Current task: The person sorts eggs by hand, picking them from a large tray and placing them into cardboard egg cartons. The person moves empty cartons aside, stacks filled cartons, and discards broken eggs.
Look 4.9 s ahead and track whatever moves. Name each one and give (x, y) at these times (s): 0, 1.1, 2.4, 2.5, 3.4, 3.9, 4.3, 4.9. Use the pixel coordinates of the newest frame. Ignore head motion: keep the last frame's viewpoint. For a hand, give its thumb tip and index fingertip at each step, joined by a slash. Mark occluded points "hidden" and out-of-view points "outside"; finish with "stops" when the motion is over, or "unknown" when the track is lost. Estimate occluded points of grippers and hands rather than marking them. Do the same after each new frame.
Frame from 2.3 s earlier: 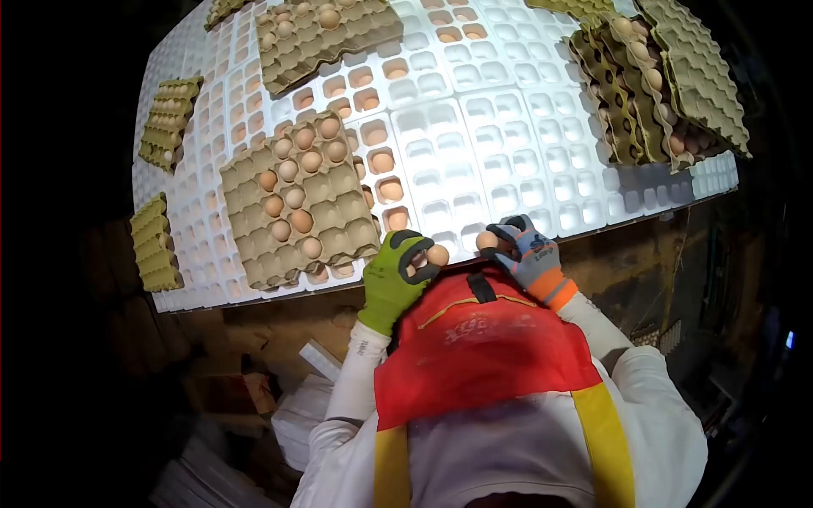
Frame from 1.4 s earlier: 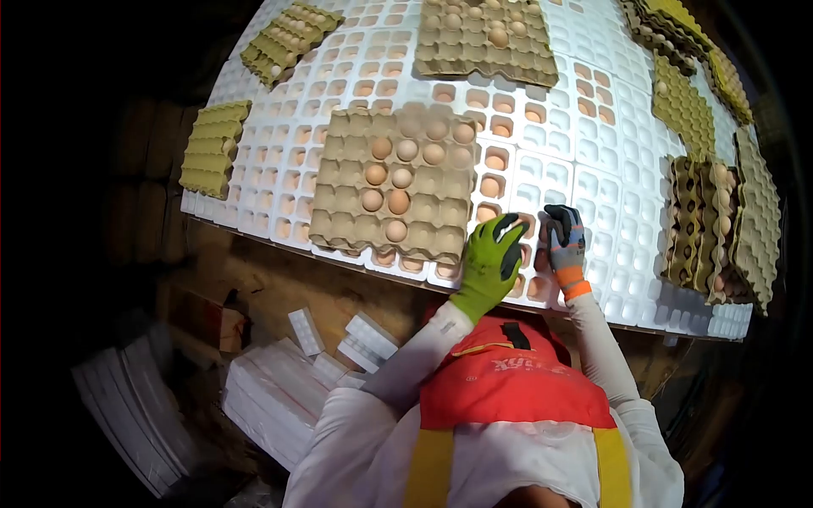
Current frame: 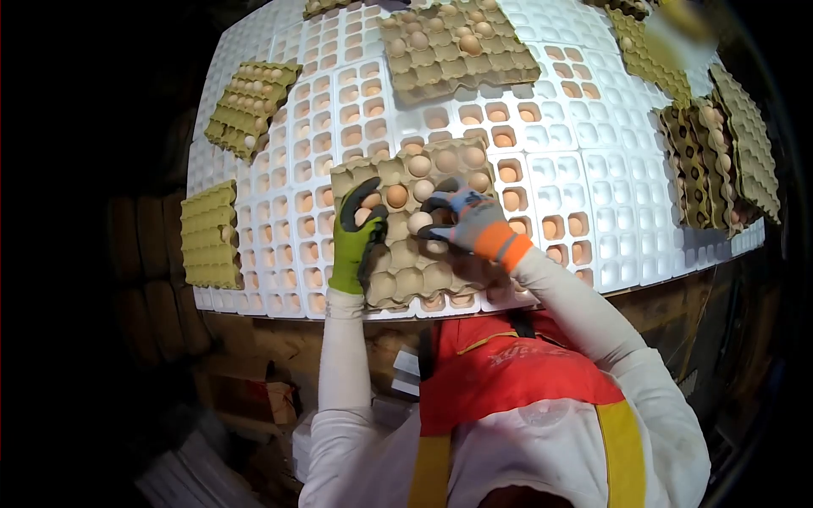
handful of eggs: (367, 210) (617, 268) hidden hidden hidden hidden hidden hidden
handful of eggs: (426, 221) (634, 272) hidden hidden hidden hidden hidden hidden
handful of eggs: (418, 159) (418, 159) (415, 191) (401, 188) (443, 162) (571, 216) (649, 253) (661, 223)
handful of eggs: (467, 171) (467, 171) (497, 176) (501, 177) (520, 180) (625, 265) (657, 271) (664, 248)
left hand: (382, 209)/(368, 181) (620, 285)/(629, 265) (420, 201)/(411, 175) (418, 197)/(404, 174) (448, 171)/(448, 151) (592, 190)/(606, 203) (667, 258)/(668, 241) (674, 224)/(684, 207)
right hand: (429, 224)/(432, 209) (641, 284)/(644, 268) (500, 188)/(499, 164) (482, 191)/(481, 159) (535, 155)/(507, 170) (645, 251)/(623, 252) (656, 280)/(664, 265) (670, 241)/(673, 229)

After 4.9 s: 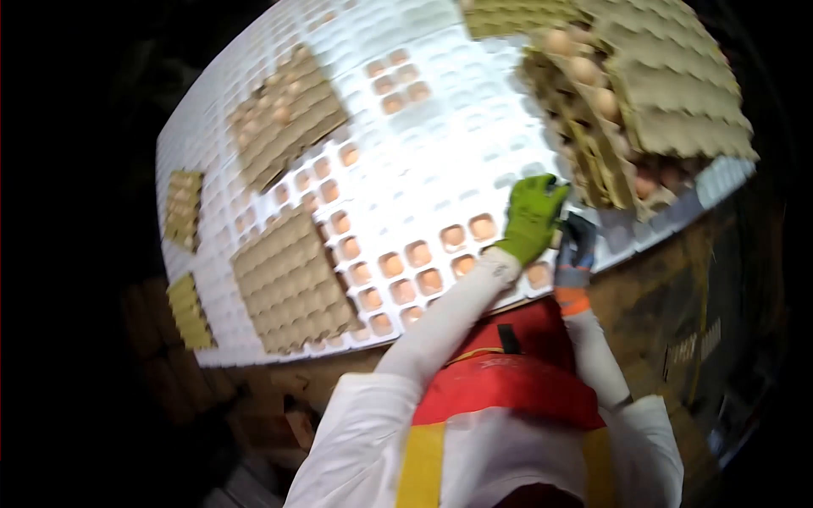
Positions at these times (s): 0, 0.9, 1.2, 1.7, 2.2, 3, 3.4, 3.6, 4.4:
brown cardboard egg tray: (292, 284) (262, 243) outside (693, 61) (696, 59) (702, 26) stops
nested empty brown egg trays: (667, 76) (667, 76) (667, 76) (667, 76) (708, 80) (701, 37) hidden hidden hidden
handful of eggs: hidden hidden hidden hidden hidden (666, 151) (666, 151) (666, 151) (702, 121)
left hand: (556, 214)/(566, 188) (208, 298)/(207, 278) (190, 176)/(207, 103) (630, 58)/(618, 39) (687, 78)/(667, 51) (589, 58)/(577, 32) (659, 192)/(665, 156) (659, 206)/(663, 178) (645, 155)/(632, 127)
right hand: (562, 235)/(564, 218) (327, 247)/(343, 221) (744, 123)/(746, 130) (740, 148)/(736, 153) (749, 169)/(715, 139) (728, 58)/(725, 67) (726, 122)/(723, 94) (683, 197)/(679, 167) (712, 108)/(690, 102)

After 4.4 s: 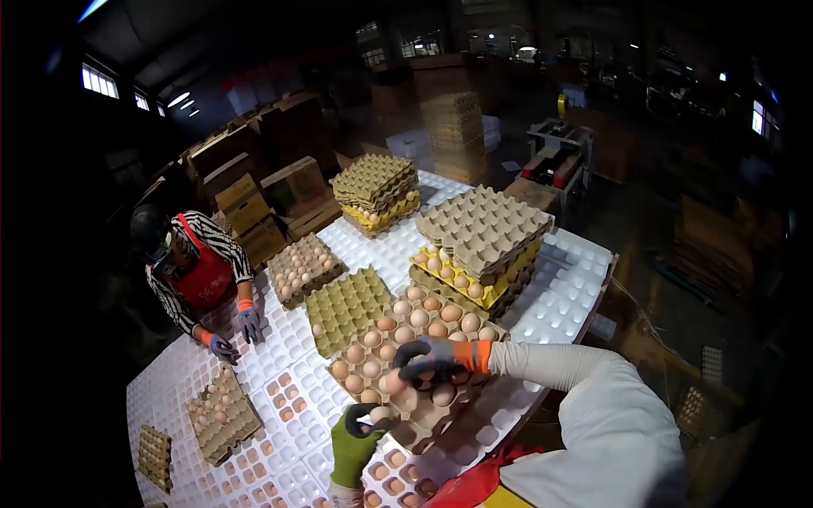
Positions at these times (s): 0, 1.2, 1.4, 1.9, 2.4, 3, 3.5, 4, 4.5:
handful of eggs: (379, 418) (320, 479) (308, 506) (290, 498) (265, 456) hidden hidden hidden hidden
handful of eggs: (404, 384) (351, 474) (354, 489) (316, 479) (285, 472) hidden hidden hidden hidden
handful of eggs: hidden hidden hidden hidden hidden (364, 401) (398, 376) (393, 364) (341, 371)
handful of eggs: hidden (442, 380) (442, 380) (442, 380) (442, 380) (442, 391) (456, 370) (438, 356) (431, 360)
left hand: (380, 423)/(372, 410) (313, 483)/(316, 467) outside/(301, 500) (291, 497)/(279, 488) (268, 461)/(258, 448) (370, 406)/(368, 388) (395, 373)/(396, 367) (391, 368)/(385, 358) (357, 386)/(343, 376)
right hand: (406, 371)/(399, 374) (340, 467)/(342, 475) (345, 489)/(352, 490) (312, 487)/(307, 476) (286, 478)/(279, 468) (448, 401)/(433, 379) (465, 378)/(449, 363) (446, 361)/(435, 346) (419, 364)/(411, 355)

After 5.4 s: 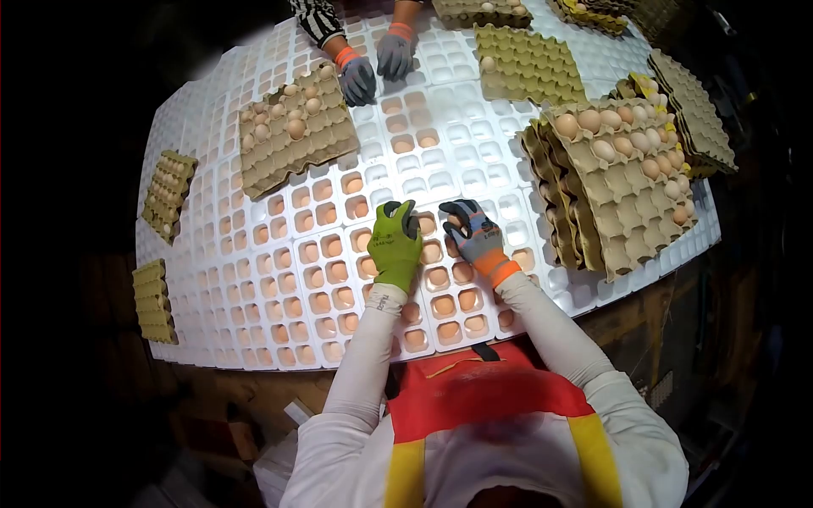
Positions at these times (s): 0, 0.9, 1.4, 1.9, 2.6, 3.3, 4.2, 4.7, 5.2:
handful of eggs: (584, 122) (584, 122) (597, 124) (601, 126) (568, 112) (443, 153) (406, 155) (458, 126) hidden
handful of eggs: hidden hidden (667, 122) (681, 108) (674, 116) (649, 239) (478, 118) hidden hidden
handful of eggs: hidden hidden hidden hidden hidden hidden hidden (664, 148) (679, 177)
handful of eggs: hidden hidden hidden hidden hidden hidden hidden (697, 185) (689, 215)
left hand: (416, 220)/(410, 203) (524, 154)/(532, 127) (611, 157)/(608, 145) (617, 159)/(616, 138) (591, 113)/(576, 94) (442, 154)/(441, 149) (407, 147)/(411, 138) (455, 117)/(463, 100) (672, 183)/(673, 167)
right hand: (452, 234)/(450, 213) (647, 170)/(650, 143) (657, 129)/(648, 100) (680, 111)/(664, 87) (683, 114)/(663, 99) (653, 224)/(617, 214) (469, 121)/(469, 107) (535, 247)/(534, 222) (689, 230)/(694, 202)

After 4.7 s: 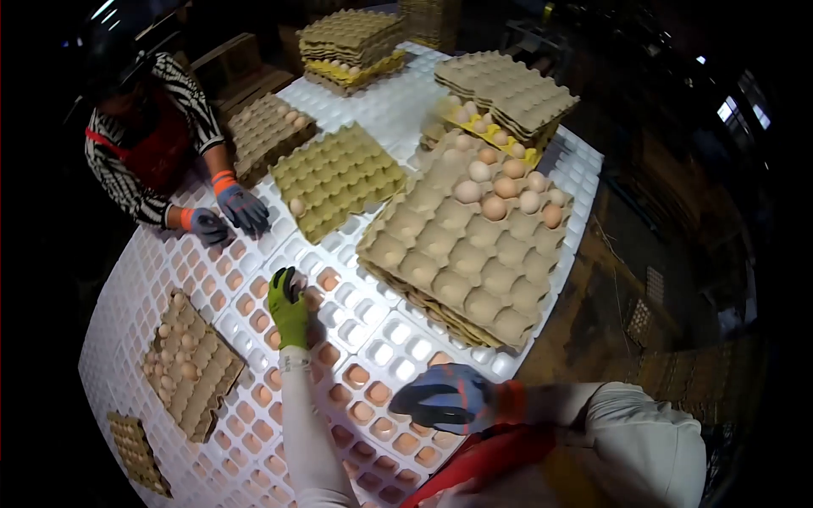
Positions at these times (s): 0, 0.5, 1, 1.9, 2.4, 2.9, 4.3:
handful of eggs: (488, 201) (525, 199) (557, 184) (460, 170) (502, 204) (398, 416) (342, 323)
handful of eggs: (547, 206) (560, 210) (563, 193) (552, 160) (620, 194) (496, 381) hidden
left hand: (297, 288)/(292, 268) (521, 210)/(513, 194) (552, 191)/(541, 181) (472, 188)/(466, 177) (500, 204)/(477, 191) (400, 413)/(388, 402) (338, 323)/(332, 306)
right hand: (420, 404)/(401, 393) (569, 221)/(557, 195) (571, 205)/(561, 183) (556, 174)/(545, 154) (628, 186)/(598, 201) (494, 392)/(491, 372) (389, 378)/(370, 360)

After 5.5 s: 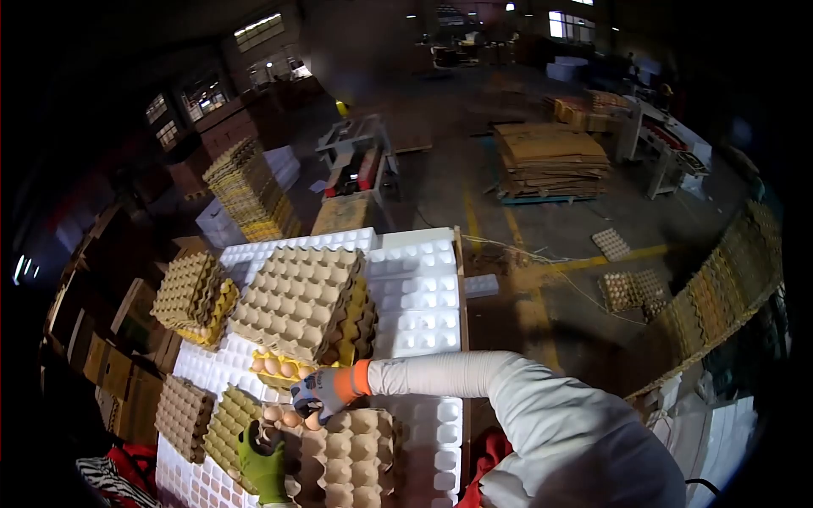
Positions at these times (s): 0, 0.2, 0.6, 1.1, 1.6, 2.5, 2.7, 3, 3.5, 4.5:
handful of eggs: (268, 432) (270, 428) (235, 450) (286, 417) (258, 377) hidden hidden hidden hidden hidden
handful of eggs: (305, 418) (311, 417) (308, 414) (299, 397) (302, 376) outside hidden hidden hidden hidden
left hand: (282, 444)/(263, 430) (290, 439)/(276, 435) (241, 444)/(243, 430) (274, 424)/(265, 418) (270, 401)/(263, 403) unknown
right hand: (317, 419)/(305, 411) (324, 420)/(306, 410) (310, 411)/(305, 404) (286, 400)/(272, 398) (312, 391)/(285, 381) unknown

